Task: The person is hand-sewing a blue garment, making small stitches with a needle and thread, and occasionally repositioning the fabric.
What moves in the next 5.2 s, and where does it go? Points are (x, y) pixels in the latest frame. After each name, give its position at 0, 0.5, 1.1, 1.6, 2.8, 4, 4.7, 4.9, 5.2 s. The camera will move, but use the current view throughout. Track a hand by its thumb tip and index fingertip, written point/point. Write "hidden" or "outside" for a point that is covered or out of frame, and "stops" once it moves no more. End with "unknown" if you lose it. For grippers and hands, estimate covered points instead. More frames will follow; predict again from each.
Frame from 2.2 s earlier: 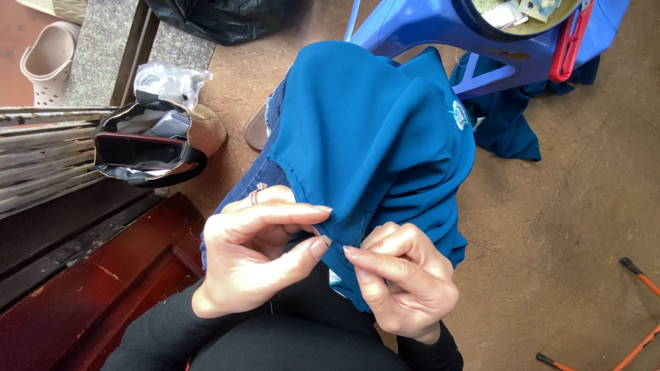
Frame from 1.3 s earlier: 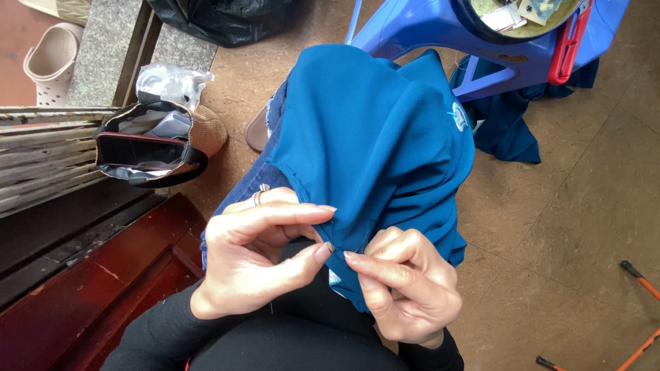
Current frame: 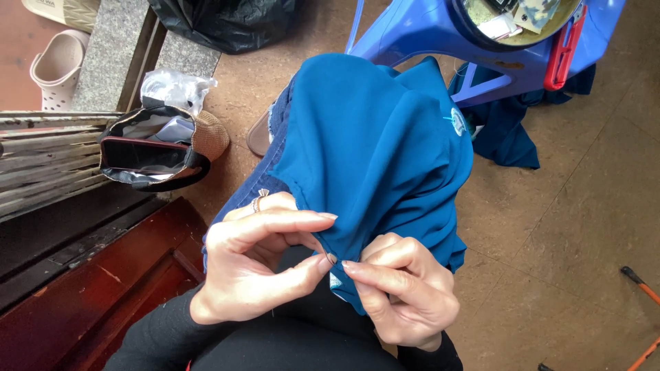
left hand: (334, 259)/(331, 219) (337, 262)/(336, 222) (333, 246)/(326, 219) (331, 248)/(324, 213) (336, 262)/(334, 218) stops
right hand: (357, 278)/(351, 266) (354, 275)/(350, 270) (359, 261)/(357, 256) (357, 264)/(357, 254) (358, 265)/(353, 268) (356, 268)/(350, 261) (353, 267)/(353, 261) stops

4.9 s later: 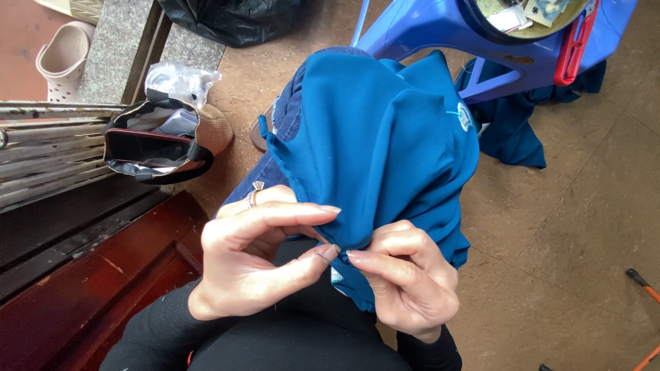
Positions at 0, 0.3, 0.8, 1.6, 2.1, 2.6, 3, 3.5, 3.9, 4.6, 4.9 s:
teal blue garment: (382, 161) (381, 160) (387, 164) (396, 180) (401, 182) (401, 186) (404, 184) (395, 178) (409, 180) (403, 171) (409, 171)
sewing needle with thread: (342, 251) (342, 254) (356, 243) (556, 177) outside outside outside hidden hidden (472, 289) (440, 275)
left hand: (337, 249)/(330, 211) (337, 249)/(334, 217) (353, 250)/(359, 206) (356, 237)/(372, 206) (352, 230)/(350, 230) (344, 234)/(345, 229) (350, 234)/(346, 234) (356, 206)/(363, 223) (341, 128)/(335, 175) (374, 210)/(391, 194) (363, 191)/(371, 169)
right hand: (356, 260)/(355, 254) (352, 262)/(354, 258) (358, 252)/(368, 250) (544, 177)/(532, 189) outside unknown

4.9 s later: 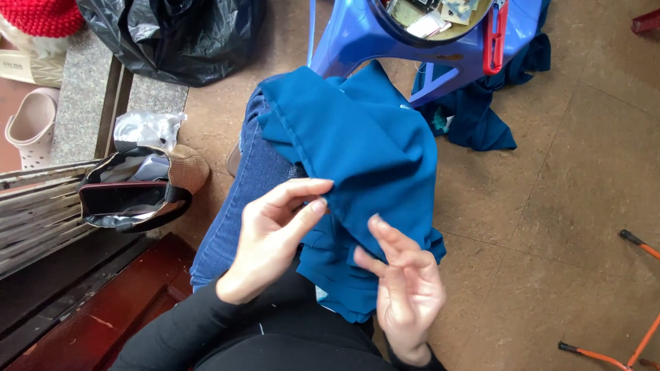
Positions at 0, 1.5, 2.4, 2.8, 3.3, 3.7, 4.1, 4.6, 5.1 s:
teal blue garment: (363, 179) (338, 171) (336, 169) (330, 169) stops
sewing needle with thread: (410, 274) (324, 244) (314, 245) (312, 253) (315, 250) (309, 247) (309, 251) (312, 252) (307, 243)
left hand: (323, 206)/(327, 184) (316, 250)/(310, 209) (308, 249)/(300, 210) (308, 257)/(302, 213) (305, 252)/(293, 220) (302, 242)/(290, 220) (304, 249)/(294, 222) (305, 259)/(288, 218) (300, 239)/(287, 224)
right hand: (392, 265)/(392, 266) (322, 252)/(331, 244) (323, 254)/(324, 247) (321, 261)/(322, 254) (319, 258)/(327, 253) (320, 258)/(320, 250) (313, 264)/(318, 254) (314, 258)/(321, 255) (316, 255)/(318, 247)

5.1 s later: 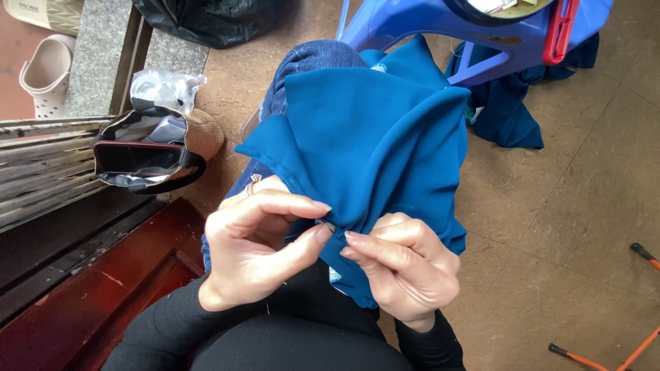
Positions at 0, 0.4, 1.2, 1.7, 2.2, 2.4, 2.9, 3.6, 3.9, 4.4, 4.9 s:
sewing needle with thread: (339, 231) (337, 238) (342, 249) (337, 229) (335, 238) (337, 240) (341, 244) (330, 209) (334, 215) (336, 224) (339, 232)
left hand: (331, 226)/(321, 209) (333, 236)/(326, 199) (335, 248)/(330, 203) (329, 228)/(325, 195) (332, 236)/(328, 196) (333, 238)/(329, 199) (337, 241)/(337, 197) (319, 203)/(311, 172) (322, 211)/(308, 172) (329, 219)/(315, 181) (333, 235)/(319, 180)
right hand: (348, 244)/(352, 237) (347, 248)/(348, 243) (333, 259)/(352, 253) (349, 240)/(350, 234) (345, 246)/(347, 242) (339, 251)/(348, 244) (344, 243)/(354, 240) (345, 223)/(341, 219) (348, 227)/(350, 224) (341, 241)/(350, 231) (347, 239)/(351, 240)

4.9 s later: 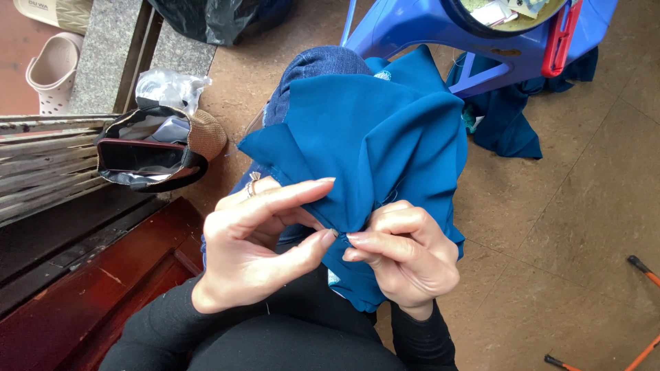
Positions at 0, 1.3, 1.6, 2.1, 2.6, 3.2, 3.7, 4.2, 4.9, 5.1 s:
teal blue garment: (371, 167) (370, 167) (372, 167) (383, 169) (393, 173) (392, 172) (394, 187) (386, 187) (392, 171) (394, 173)
sewing needle with thread: (341, 234) (342, 251) (340, 250) (351, 218) (384, 197) (371, 205) (551, 194) hidden hidden hidden
left hand: (335, 237)/(323, 181) (336, 247)/(328, 193) (333, 247)/(328, 192) (345, 220)/(354, 184) (350, 215)/(376, 198) (361, 221)/(381, 189) (344, 218)/(337, 225) (319, 188)/(332, 197) (372, 185)/(380, 195) (381, 182)/(402, 193)
right hand: (349, 240)/(353, 241) (349, 256)/(353, 254) (362, 259)/(352, 254) (345, 225)/(354, 232) (373, 219)/(383, 209) (369, 213)/(378, 212) (564, 196)/(568, 200) unknown

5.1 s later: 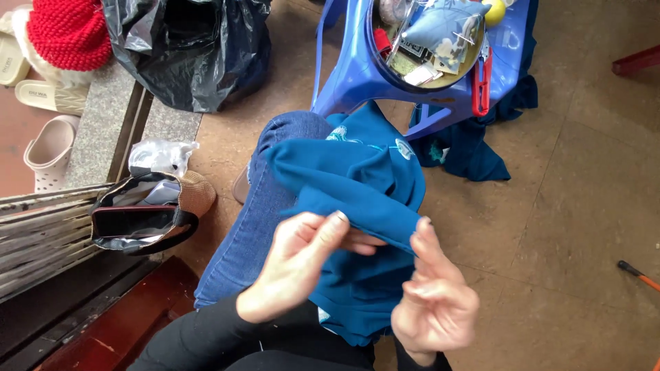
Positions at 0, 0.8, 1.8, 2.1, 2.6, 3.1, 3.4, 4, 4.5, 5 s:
teal blue garment: (359, 212) (353, 202) (349, 201) (349, 200) (348, 199) (347, 199) (347, 200) (347, 202) stops
sewing needle with thread: hidden (328, 212) (322, 229) (322, 230) (320, 240) (326, 247) (319, 245) (319, 253) (321, 260) (327, 261)
left hand: (348, 222)/(370, 229) (311, 212)/(307, 187) (315, 235)/(311, 201) (316, 239)/(313, 208) (318, 247)/(312, 210) (319, 253)/(306, 206) (311, 249)/(303, 210) (313, 257)/(306, 215) (316, 261)/(309, 218) (317, 264)/(313, 224)
right hand: (408, 288)/(408, 288) (338, 223)/(339, 212) (336, 241)/(334, 231) (332, 243)/(332, 233) (325, 249)/(329, 242) (324, 249)/(336, 247) (329, 252)/(331, 246) (329, 263)/(329, 255) (324, 268)/(329, 263) (337, 266)/(339, 263)

